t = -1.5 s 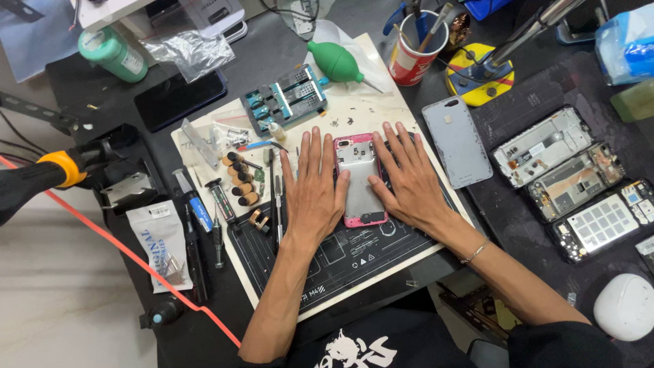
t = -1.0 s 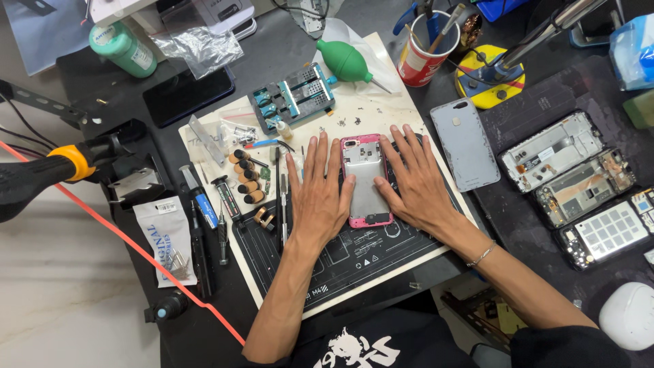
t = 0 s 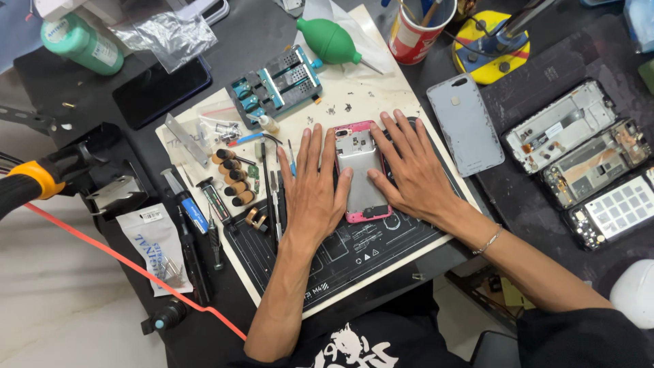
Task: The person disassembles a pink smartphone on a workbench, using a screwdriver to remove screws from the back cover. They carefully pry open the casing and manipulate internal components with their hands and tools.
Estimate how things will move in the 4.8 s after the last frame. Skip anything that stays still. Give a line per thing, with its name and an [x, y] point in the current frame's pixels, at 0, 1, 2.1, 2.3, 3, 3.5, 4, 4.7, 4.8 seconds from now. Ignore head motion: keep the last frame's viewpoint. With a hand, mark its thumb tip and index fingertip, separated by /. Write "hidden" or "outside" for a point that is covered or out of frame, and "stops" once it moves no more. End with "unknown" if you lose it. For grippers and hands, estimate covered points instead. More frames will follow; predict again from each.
left hand: [349, 172]/[329, 132] [348, 171]/[329, 129] [346, 175]/[335, 141] [347, 174]/[336, 140] [345, 181]/[334, 147] stops
right hand: [370, 175]/[375, 127] [374, 176]/[376, 127] [383, 186]/[382, 144] [384, 187]/[382, 145] [381, 190]/[382, 149] [382, 190]/[383, 151] stops

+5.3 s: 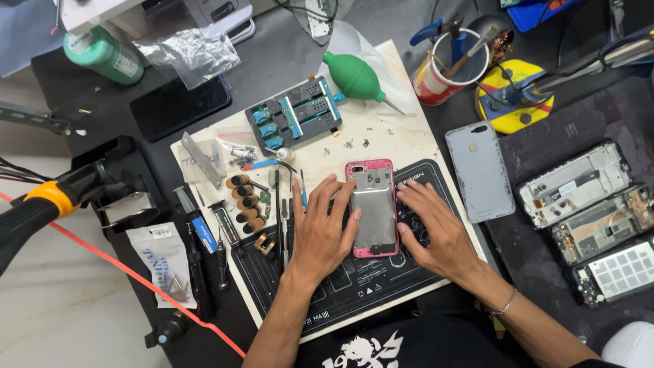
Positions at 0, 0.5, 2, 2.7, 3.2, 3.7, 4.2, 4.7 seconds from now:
black precision screwdriver with blue-banded shaft: [304, 196] [304, 196] [304, 196] [304, 196] [304, 196] [304, 196] [302, 203] [287, 204]
left hand: [356, 214]/[350, 183] [357, 219]/[351, 186] [354, 217]/[344, 185] [355, 218]/[350, 185] [349, 229]/[350, 199] [321, 237]/[308, 236] [302, 228]/[295, 224] [299, 218]/[290, 208]
right hand: [402, 224]/[401, 194] [401, 227]/[400, 192] [396, 222]/[393, 188] [394, 223]/[395, 192] [389, 240]/[388, 193] [381, 254]/[385, 196] [406, 218]/[410, 165] [395, 208]/[397, 150]

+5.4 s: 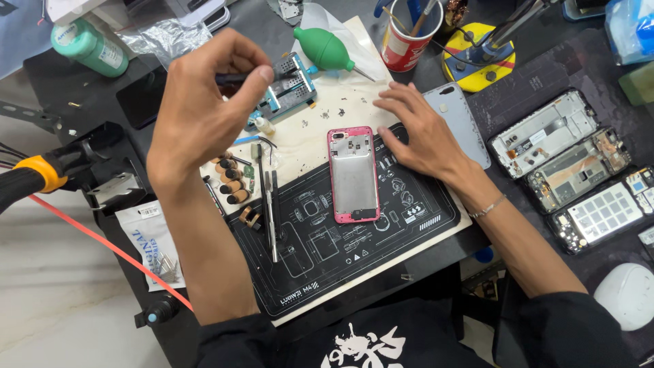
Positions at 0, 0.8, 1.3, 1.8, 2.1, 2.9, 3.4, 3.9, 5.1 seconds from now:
black precision screwdriver with blue-banded shaft: [240, 79] [295, 79] [312, 77] [313, 79] [316, 86] [323, 87] [332, 93] [330, 89] [338, 92]
left hand: [269, 69]/[263, 65] [297, 72]/[288, 71] [314, 67]/[307, 67] [311, 68]/[306, 66] [312, 70]/[306, 70] [321, 70]/[316, 71] [333, 83]/[325, 78] [325, 82]/[321, 74] [360, 95]/[335, 97]
right hand: [380, 132]/[376, 102] [375, 122]/[368, 101] [373, 124]/[370, 108] [372, 126]/[370, 103] [373, 124]/[367, 107] [373, 123]/[369, 116] [375, 119]/[372, 113] [382, 115]/[380, 108] [382, 171]/[373, 116]

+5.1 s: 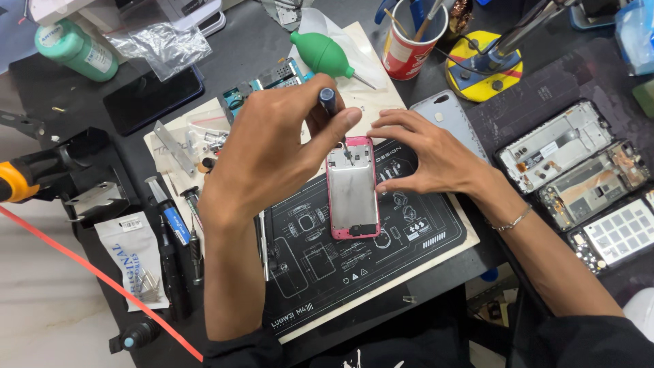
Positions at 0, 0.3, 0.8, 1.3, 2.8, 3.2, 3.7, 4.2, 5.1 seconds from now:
black precision screwdriver with blue-banded shaft: [333, 112] [317, 97] [351, 90] [364, 93] hidden hidden hidden hidden hidden
left hand: [357, 115]/[331, 117] [343, 98]/[316, 100] [377, 97]/[347, 98] [384, 102]/[363, 98] [380, 100]/[398, 57] [385, 86]/[401, 39] [391, 92]/[379, 90] [377, 103]/[395, 51] [373, 117]/[386, 83]
right hand: [381, 192]/[372, 135] [375, 187]/[377, 165] [377, 180]/[375, 162] [376, 177]/[374, 163] [375, 189]/[379, 163] [377, 190]/[376, 163] [381, 182]/[378, 165] [384, 181]/[380, 164] [386, 179]/[381, 164]

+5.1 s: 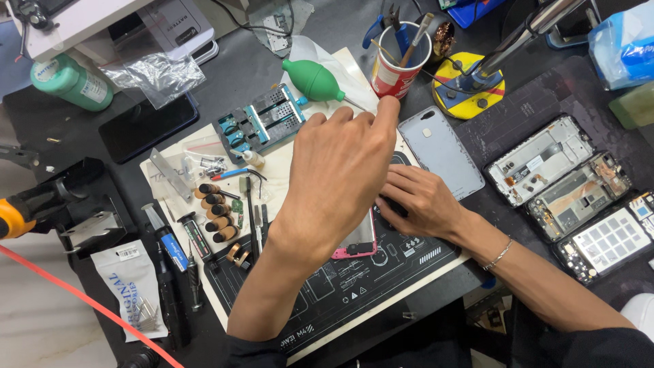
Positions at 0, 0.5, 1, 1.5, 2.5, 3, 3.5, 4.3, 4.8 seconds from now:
black precision screwdriver with blue-banded shaft: hidden hidden hidden hidden hidden hidden [342, 120] [351, 129] [352, 130]
left hand: [366, 145]/[377, 114] [381, 139]/[390, 110] [367, 133]/[382, 86] [368, 138]/[390, 80] [320, 95]/[312, 83] [318, 92]/[312, 82] [334, 91]/[327, 83] [341, 106]/[339, 86] [340, 107]/[339, 87]
right hand: [381, 200]/[376, 186] [380, 207]/[377, 189] [372, 207]/[373, 186] [371, 210]/[374, 187] [370, 162]/[360, 129] [368, 160]/[358, 131] [367, 158]/[361, 135] [371, 152]/[372, 140] [370, 151]/[373, 141]

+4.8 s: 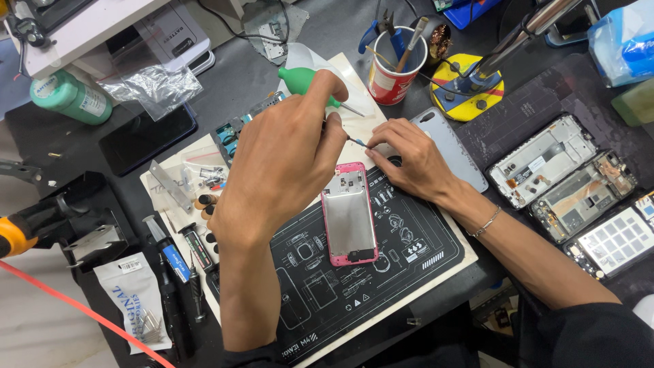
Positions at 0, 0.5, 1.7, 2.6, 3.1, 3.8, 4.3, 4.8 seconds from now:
black precision screwdriver with blue-banded shaft: [348, 138] [348, 138] [341, 170] [340, 167] [341, 164] [354, 169] [353, 167] [334, 142]
left hand: [335, 116]/[333, 95] [333, 114]/[330, 96] [333, 126]/[328, 110] [331, 120]/[329, 107] [330, 121]/[328, 107] [340, 135]/[340, 117] [337, 137]/[339, 119] [318, 126]/[320, 107]
right hand: [370, 155]/[372, 145] [371, 153]/[373, 147] [369, 189]/[355, 178] [374, 191]/[355, 179] [374, 191]/[357, 179] [364, 182]/[366, 170] [367, 175]/[367, 167] [374, 160]/[371, 154]

